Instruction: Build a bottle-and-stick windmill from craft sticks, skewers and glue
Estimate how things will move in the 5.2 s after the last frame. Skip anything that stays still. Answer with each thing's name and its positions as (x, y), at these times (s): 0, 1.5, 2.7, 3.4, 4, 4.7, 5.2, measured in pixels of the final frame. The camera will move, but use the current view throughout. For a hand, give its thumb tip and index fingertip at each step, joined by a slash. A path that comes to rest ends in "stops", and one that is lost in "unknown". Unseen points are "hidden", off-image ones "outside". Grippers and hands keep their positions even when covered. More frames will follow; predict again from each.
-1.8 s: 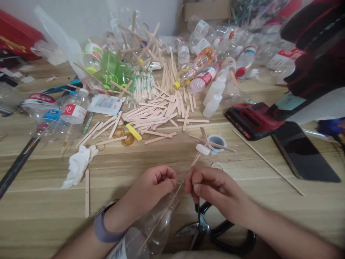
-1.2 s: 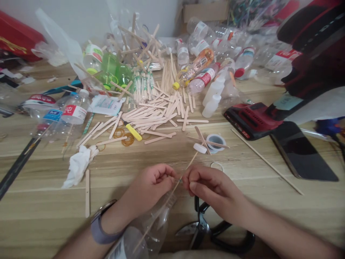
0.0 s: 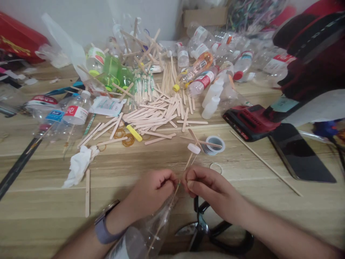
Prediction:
clear plastic bottle with white and red label: (138, 238) (143, 233) (166, 215) (172, 205) hidden hidden hidden
left hand: (171, 184)/(174, 192) (175, 185)/(181, 191) (176, 183)/(181, 194) (176, 183)/(178, 192) (175, 182)/(178, 191) (176, 183)/(179, 191) (176, 186)/(180, 194)

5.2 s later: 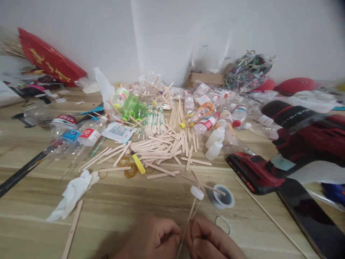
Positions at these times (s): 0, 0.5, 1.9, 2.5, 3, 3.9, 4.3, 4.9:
thin tan string: (183, 237) (182, 238) (181, 224) (177, 227) (177, 228) (171, 220) (177, 222) (179, 224)
left hand: (176, 243)/(180, 257) (176, 236)/(181, 252) (177, 229)/(183, 230) (174, 237)/(170, 244) (173, 234)/(168, 242) (168, 224)/(167, 232) (171, 222)/(171, 236) (172, 224)/(172, 238)

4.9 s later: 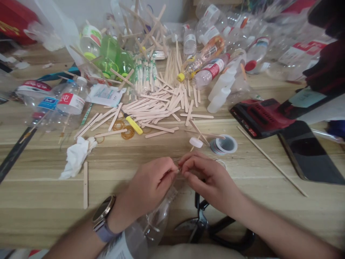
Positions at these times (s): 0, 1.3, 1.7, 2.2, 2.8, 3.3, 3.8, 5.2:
left hand: (173, 170)/(173, 180) (171, 170)/(180, 175) (172, 172)/(179, 179) (171, 172)/(179, 178) (173, 171)/(179, 174) (172, 170)/(180, 176) (171, 172)/(179, 182) (179, 173)/(185, 177)
right hand: (186, 171)/(185, 179) (192, 165)/(196, 175) (193, 164)/(197, 177) (192, 166)/(197, 175) (193, 159)/(195, 169) (193, 164)/(196, 175) (189, 167)/(196, 179) (191, 165)/(194, 172)

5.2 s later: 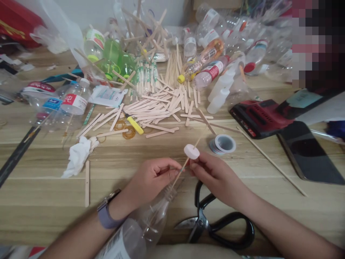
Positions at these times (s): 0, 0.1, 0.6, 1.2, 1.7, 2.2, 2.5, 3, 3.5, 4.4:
skewer windmill rotor with crossed craft sticks and white cap: (191, 153) (192, 151) (196, 157) (200, 159) (196, 154) (197, 156) (196, 156) (197, 158) (196, 157) (190, 153)
clear plastic bottle with white and red label: (135, 232) (135, 232) (137, 236) (137, 237) (136, 235) (137, 238) (136, 238) (137, 239) (138, 238) (136, 241)
thin tan string: (182, 170) (181, 170) (181, 174) (180, 175) (178, 173) (180, 178) (181, 180) (184, 180) (184, 178) (182, 168)
left hand: (179, 171)/(185, 176) (180, 171)/(185, 173) (185, 174)/(188, 179) (188, 176)/(187, 181) (184, 172)/(182, 177) (179, 178)/(182, 182) (179, 180)/(181, 184) (179, 179)/(179, 184) (181, 177)/(179, 184) (168, 169)/(176, 175)
right hand: (191, 164)/(194, 171) (191, 166)/(192, 174) (185, 178)/(185, 182) (183, 179)/(183, 183) (193, 159)/(194, 161) (189, 158)/(196, 166) (189, 157)/(193, 164) (186, 166)/(187, 156) (194, 173)/(195, 184) (187, 165)/(185, 168)

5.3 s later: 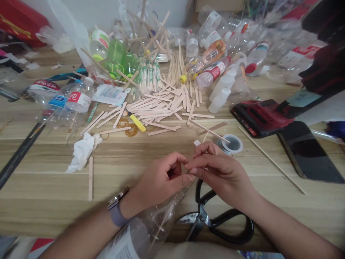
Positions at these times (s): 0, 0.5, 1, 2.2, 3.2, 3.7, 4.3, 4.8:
skewer windmill rotor with crossed craft sticks and white cap: (198, 145) (194, 149) (193, 147) (197, 148) (197, 149) (198, 150) (204, 152) (202, 151)
clear plastic bottle with white and red label: (140, 232) (139, 230) (140, 228) (140, 231) (139, 229) (140, 230) (138, 227) (139, 225)
thin tan string: (187, 169) (189, 169) (188, 169) (183, 161) (184, 170) (184, 171) (187, 168) (184, 170)
left hand: (194, 177)/(190, 171) (190, 168)/(182, 179) (187, 166)/(190, 173) (173, 165)/(176, 170) (171, 165)/(180, 169) (169, 165)/(177, 171) (175, 167)/(183, 170) (175, 168)/(180, 171)
right hand: (190, 165)/(187, 172) (194, 163)/(191, 171) (194, 165)/(194, 173) (192, 163)/(180, 162) (199, 178)/(202, 185) (199, 177)/(201, 184) (202, 171)/(204, 179) (199, 172)/(200, 179)

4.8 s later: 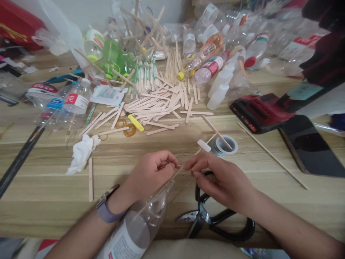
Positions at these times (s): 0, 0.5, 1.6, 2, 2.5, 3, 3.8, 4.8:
skewer windmill rotor with crossed craft sticks and white cap: (200, 150) (201, 148) (204, 149) stops
left hand: (173, 167)/(178, 170) (181, 167)/(185, 170) (183, 165)/(183, 172) (180, 165)/(178, 170) (184, 173)/(181, 176) (181, 170)/(176, 175) stops
right hand: (197, 170)/(198, 178) (189, 175)/(184, 181) (190, 171)/(179, 176) (189, 168)/(181, 172) (187, 168)/(181, 171) (189, 165)/(184, 166) (189, 166)/(182, 170) (190, 171)/(184, 177)

